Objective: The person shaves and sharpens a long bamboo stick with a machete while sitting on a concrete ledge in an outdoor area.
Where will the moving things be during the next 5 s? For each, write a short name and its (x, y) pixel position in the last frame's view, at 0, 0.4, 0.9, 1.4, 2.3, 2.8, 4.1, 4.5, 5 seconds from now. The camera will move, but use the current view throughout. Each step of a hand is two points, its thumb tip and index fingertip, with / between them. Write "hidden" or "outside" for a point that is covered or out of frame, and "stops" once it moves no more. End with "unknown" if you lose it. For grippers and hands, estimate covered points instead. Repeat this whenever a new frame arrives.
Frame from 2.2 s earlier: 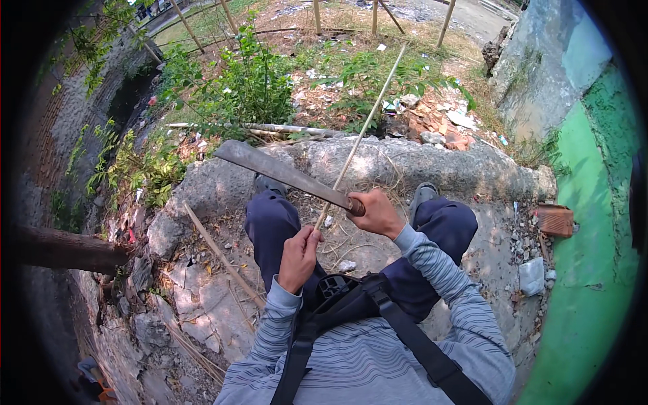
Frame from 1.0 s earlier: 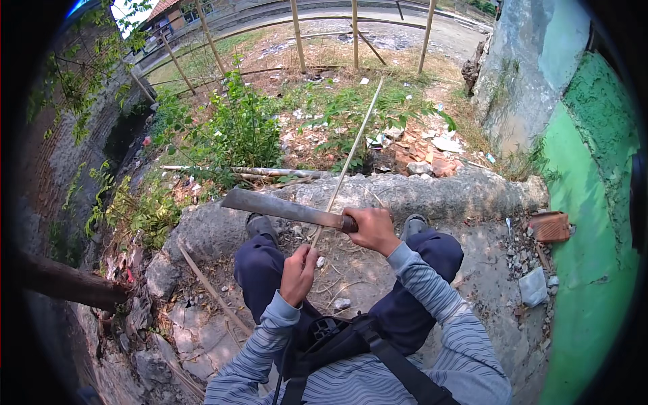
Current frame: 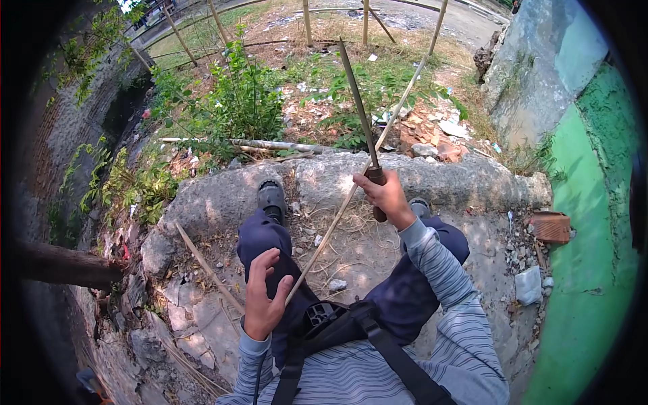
machete with wooden handle: (363, 122) (360, 125) (328, 142) (300, 180) (302, 174) (301, 182) (302, 182) (305, 182) (322, 171)
long thin bamboo stick: (356, 186) (347, 197) (339, 199) (338, 194) (331, 199) (329, 207) (325, 214) (328, 217) (327, 226)
left hand: (289, 277)/(279, 253) (301, 236)/(302, 222) (334, 212)/(336, 224) (332, 211)/(333, 221) (324, 219)/(323, 227) (324, 222)/(320, 228) (321, 234)/(324, 240) (324, 234)/(324, 240) (326, 241)/(322, 245)
right hand: (356, 177)/(365, 189) (352, 180)/(361, 191) (355, 192)/(368, 192) (356, 210)/(357, 201) (349, 205)/(352, 203) (351, 211)/(352, 207) (342, 216)/(345, 211) (346, 215)/(349, 211) (351, 211)/(358, 210)

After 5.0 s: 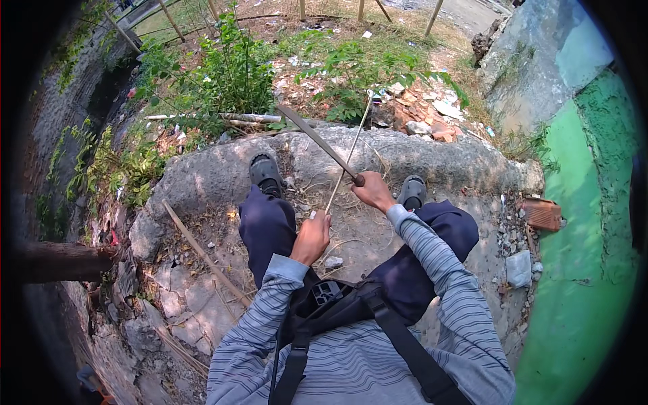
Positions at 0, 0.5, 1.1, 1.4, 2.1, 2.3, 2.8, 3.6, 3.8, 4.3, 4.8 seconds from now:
machete with wooden handle: (323, 145) (308, 171) (307, 213) (308, 225) (316, 224) (313, 222) (306, 223) (296, 222) (307, 210) (300, 215) (301, 222)
long thin bamboo stick: (330, 202) (326, 206) (318, 226) (320, 237) (322, 242) (319, 242) stops
left hand: (329, 218)/(325, 223) (326, 219)/(322, 224) (318, 244)/(314, 250) (317, 255)/(314, 258) (321, 262)/(321, 262) (320, 260)/(319, 258) (320, 261)/(316, 259) stops
right hand: (353, 187)/(359, 186) (340, 207)/(349, 204) (333, 243)/(342, 240) (338, 250)/(347, 248) (334, 258)/(345, 257) (330, 255)/(339, 254) (330, 253)/(336, 253) (328, 250)/(332, 250) (330, 242)/(333, 242) (330, 243)/(333, 243) (334, 249)/(338, 247)

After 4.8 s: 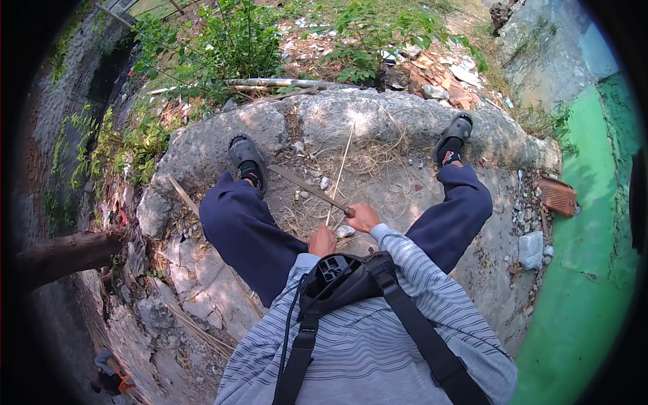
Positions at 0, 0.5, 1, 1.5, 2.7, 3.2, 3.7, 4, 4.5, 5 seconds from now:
machete with wooden handle: (312, 189) (308, 192) (317, 184) (319, 173) (317, 188) (318, 188) (320, 185) (330, 171) (325, 175) (338, 164)
right hand: (347, 218)/(351, 216) (342, 224)/(346, 224) (347, 217)/(351, 217) (347, 203)/(349, 203) (351, 215)/(352, 214) (352, 215)/(353, 214) (352, 213)/(353, 211) (358, 201)/(359, 200) (358, 199)/(360, 196) (364, 194)/(365, 191)

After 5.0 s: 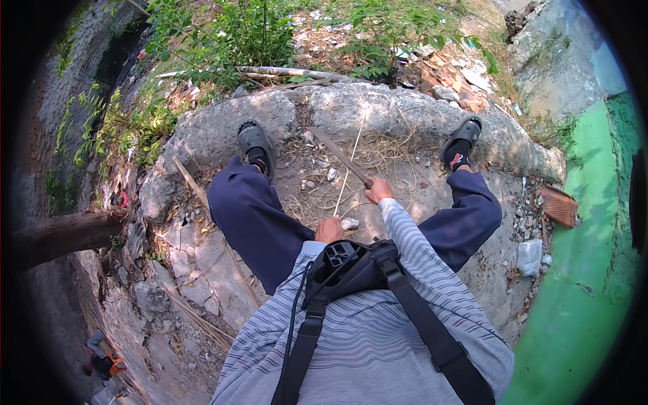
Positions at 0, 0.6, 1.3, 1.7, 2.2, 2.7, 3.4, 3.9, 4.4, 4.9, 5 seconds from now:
machete with wooden handle: (342, 157) (325, 181) (335, 164) (333, 175) (337, 177) (339, 176) (365, 148) (355, 167) (368, 150) (361, 138) (359, 139)
long thin bamboo stick: (337, 206) (332, 208) (338, 206) (334, 207) (334, 207) (332, 206) (337, 206) (331, 205) (318, 190) (287, 135) (289, 128)
left hand: (338, 216)/(336, 225) (334, 219)/(331, 226) (338, 221)/(333, 227) (337, 221)/(331, 227) (336, 221)/(332, 229) (334, 218)/(330, 228) (335, 217)/(332, 227) (331, 217)/(328, 228) (316, 204)/(306, 208) (286, 140)/(282, 143) (295, 132)/(290, 134)
right hand: (367, 188)/(368, 186) (362, 201)/(363, 199) (368, 190)/(368, 188) (368, 196)/(367, 192) (373, 196)/(372, 192) (374, 196)/(372, 192) (383, 176)/(383, 173) (385, 188)/(384, 181) (376, 181)/(385, 181) (362, 167)/(368, 171) (358, 167)/(364, 173)

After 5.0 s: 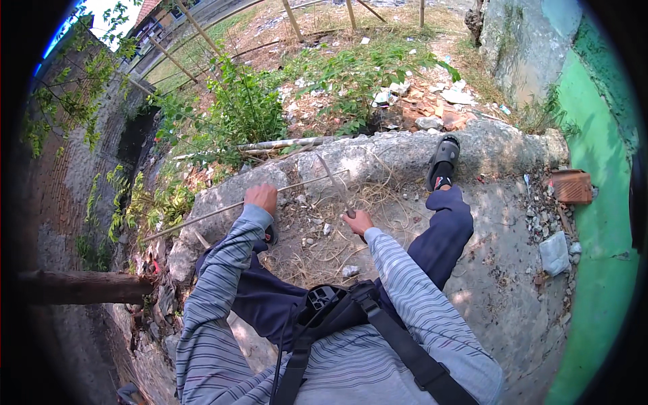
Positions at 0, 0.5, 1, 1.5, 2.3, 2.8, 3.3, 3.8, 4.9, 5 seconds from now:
machete with wooden handle: (339, 191) (353, 191) (362, 190) (355, 193) (296, 182) (295, 178) (298, 181) (325, 185) (293, 192) (291, 192)
long thin bamboo stick: (266, 193) (272, 171) (273, 173) (265, 187) (262, 204) (269, 205) (264, 209) (266, 205) (267, 217) (266, 218)
left hand: (271, 195)/(268, 198) (291, 171)/(290, 172) (290, 171)/(291, 171) (286, 182)/(285, 185) (281, 201)/(277, 199) (284, 197)/(282, 201) (280, 201)/(279, 205) (281, 199)/(278, 201) (276, 213)/(274, 214) (277, 212)/(275, 215)
right hand: (342, 216)/(351, 221) (356, 220)/(359, 224) (367, 218)/(370, 221) (363, 219)/(369, 221) (311, 216)/(317, 218) (314, 213)/(321, 215) (319, 211)/(327, 212) (343, 214)/(348, 215) (310, 226)/(318, 228) (307, 228)/(314, 229)

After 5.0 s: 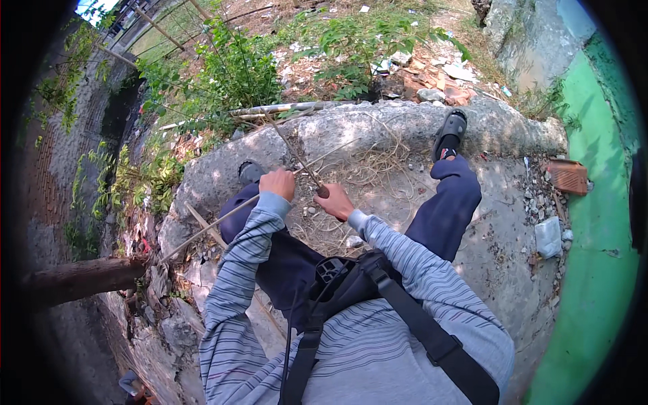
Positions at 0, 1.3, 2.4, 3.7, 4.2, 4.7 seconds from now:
machete with wooden handle: (300, 158) (336, 148) (316, 155) (366, 150) (358, 164) (356, 160)
long thin bamboo stick: (273, 186) (307, 201) (292, 202) (297, 208) (289, 211) (288, 213)
left hand: (286, 180)/(283, 183) (317, 193)/(315, 196) (302, 195)/(299, 199) (306, 201)/(303, 204) stops
right hand: (317, 197)/(324, 197) (346, 188)/(352, 188) (345, 184)/(351, 182) (373, 181)/(377, 179) (379, 191)/(381, 187) (379, 187)/(382, 183)

